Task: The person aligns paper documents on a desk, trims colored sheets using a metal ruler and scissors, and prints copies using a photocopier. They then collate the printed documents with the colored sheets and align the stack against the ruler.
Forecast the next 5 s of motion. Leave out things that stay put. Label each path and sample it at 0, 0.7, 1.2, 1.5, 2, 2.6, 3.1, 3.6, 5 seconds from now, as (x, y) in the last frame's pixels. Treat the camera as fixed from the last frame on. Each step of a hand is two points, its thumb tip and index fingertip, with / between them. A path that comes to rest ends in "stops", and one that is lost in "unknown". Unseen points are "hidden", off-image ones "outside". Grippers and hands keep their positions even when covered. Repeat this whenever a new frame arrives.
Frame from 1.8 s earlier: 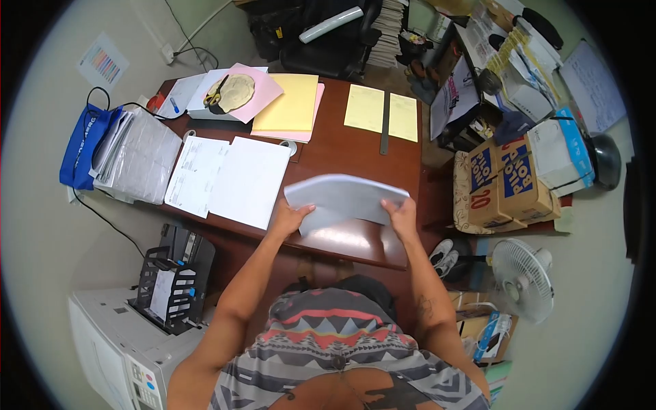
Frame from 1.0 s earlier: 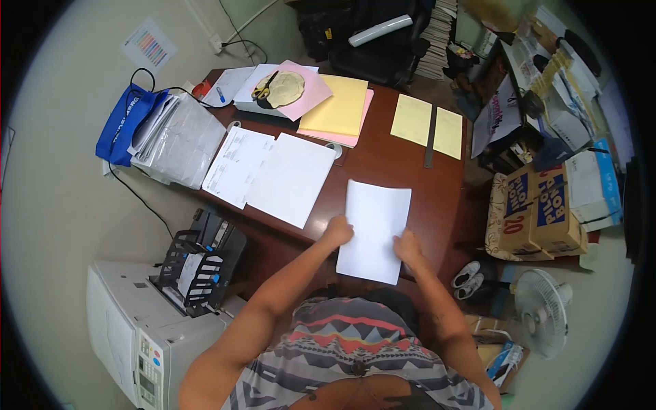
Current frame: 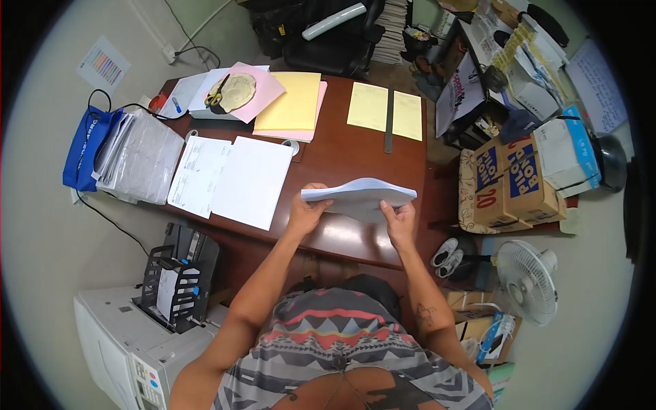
stack of white printed papers: (359, 197) (357, 201) (241, 259) (212, 289) (231, 252) (288, 240) (307, 217) (305, 204) (271, 201)
plain off-white sheet: (252, 181) (252, 181) (252, 181) (242, 184) (211, 170) (289, 233) hidden hidden hidden
left hand: (333, 202)/(328, 192) (333, 206)/(330, 196) (236, 276)/(227, 266) (215, 309)/(206, 303) (224, 271)/(223, 262) (262, 247)/(272, 239) (270, 237)/(272, 220) (268, 200)/(281, 198) (258, 216)/(258, 209)
right hand: (380, 205)/(386, 193) (374, 210)/(376, 202) (288, 184)/(294, 168) (265, 161)/(276, 142) (250, 154)/(247, 151) (340, 248)/(328, 249) (361, 170)/(330, 199) (334, 213)/(325, 201) (294, 111)/(309, 108)

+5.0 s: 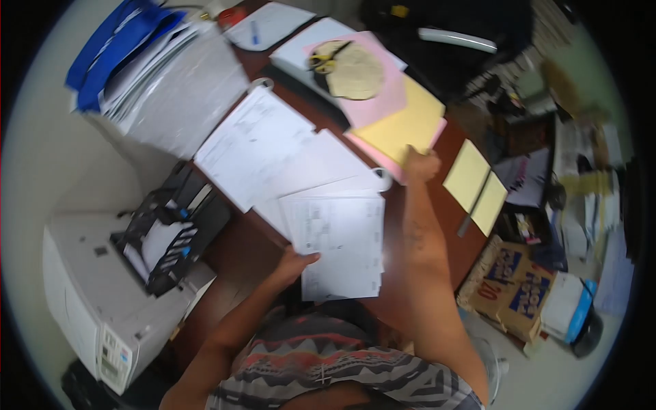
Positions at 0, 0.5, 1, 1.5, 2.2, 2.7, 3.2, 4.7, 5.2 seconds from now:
stack of white printed papers: (340, 244) (331, 243) (318, 253) (336, 264) (380, 313) (434, 332) (443, 334) (444, 333) (434, 303)
yellow paper sheet: (406, 125) (407, 128) (371, 233) (345, 252) (379, 300) (423, 316) (431, 314) (433, 317) (429, 291)
left hand: (319, 255)/(320, 243) (317, 256)/(315, 246) (311, 252)/(320, 248) (324, 268)/(324, 256) (359, 324)/(361, 313) (410, 336)/(412, 326) (424, 333)/(425, 320) (422, 331)/(426, 323) (374, 318)/(372, 310)
right hand: (410, 146)/(426, 152) (423, 150)/(427, 156) (404, 272)/(404, 271) (384, 286)/(394, 282) (402, 322)/(397, 316) (447, 336)/(455, 327) (457, 339)/(476, 327) (460, 337)/(468, 330) (453, 316)/(456, 306)

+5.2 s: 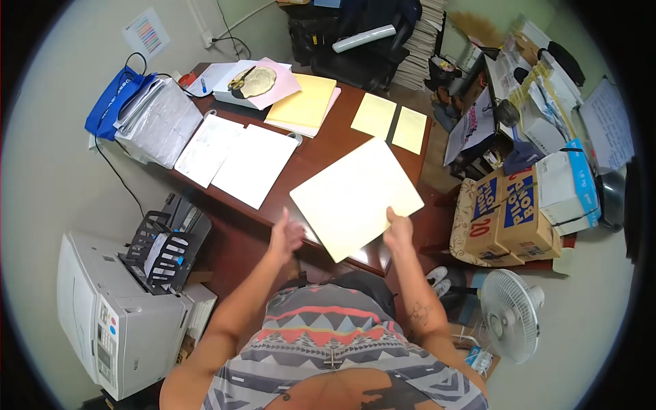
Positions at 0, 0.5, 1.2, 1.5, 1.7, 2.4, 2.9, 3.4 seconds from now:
stack of white printed papers: (357, 200) (327, 224) (334, 194) (332, 202) (333, 202) (335, 199) (337, 202) (348, 186)
yellow paper sheet: (357, 200) (327, 224) (332, 199) (330, 206) (332, 207) (334, 203) (336, 204) (348, 186)
left hand: (286, 210)/(299, 222) (298, 226)/(301, 225) (296, 191)/(294, 182) (294, 196)/(294, 188) (295, 196)/(296, 187) (294, 190)/(297, 185) (293, 193)/(296, 188) (305, 182)/(307, 178)
right hand: (386, 207)/(388, 200) (380, 224)/(370, 229) (366, 217)/(371, 208) (366, 224)/(370, 217) (368, 226)/(370, 220) (376, 224)/(376, 220) (376, 226)/(376, 222) (385, 209)/(386, 204)

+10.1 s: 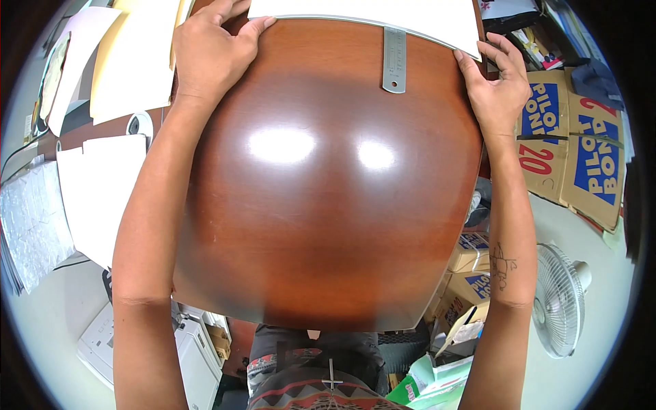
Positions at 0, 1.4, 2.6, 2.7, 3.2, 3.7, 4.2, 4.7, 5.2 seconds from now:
stack of white printed papers: (369, 10) (368, 9) (369, 5) (369, 7) outside stops
yellow paper sheet: (369, 8) (368, 7) (369, 3) (369, 5) outside stops
metal ruler: (395, 59) (395, 59) (395, 59) (395, 59) (397, 57) (397, 64) (422, 79) (419, 22) (419, 22)
left hand: (268, 14)/outside (270, 21)/(264, 4) (257, 23)/(245, 13) (259, 22)/(242, 6) (342, 83)/outside (335, 85)/outside (328, 88)/(313, 3) (315, 94)/outside unknown
right hand: (463, 51)/(479, 41) (461, 51)/(479, 45) (459, 52)/(479, 44) (460, 50)/(483, 41) (417, 51)/(445, 59) (395, 120)/(420, 133) (411, 188)/(430, 201) (368, 248)/(405, 229) (325, 360)/(371, 331)

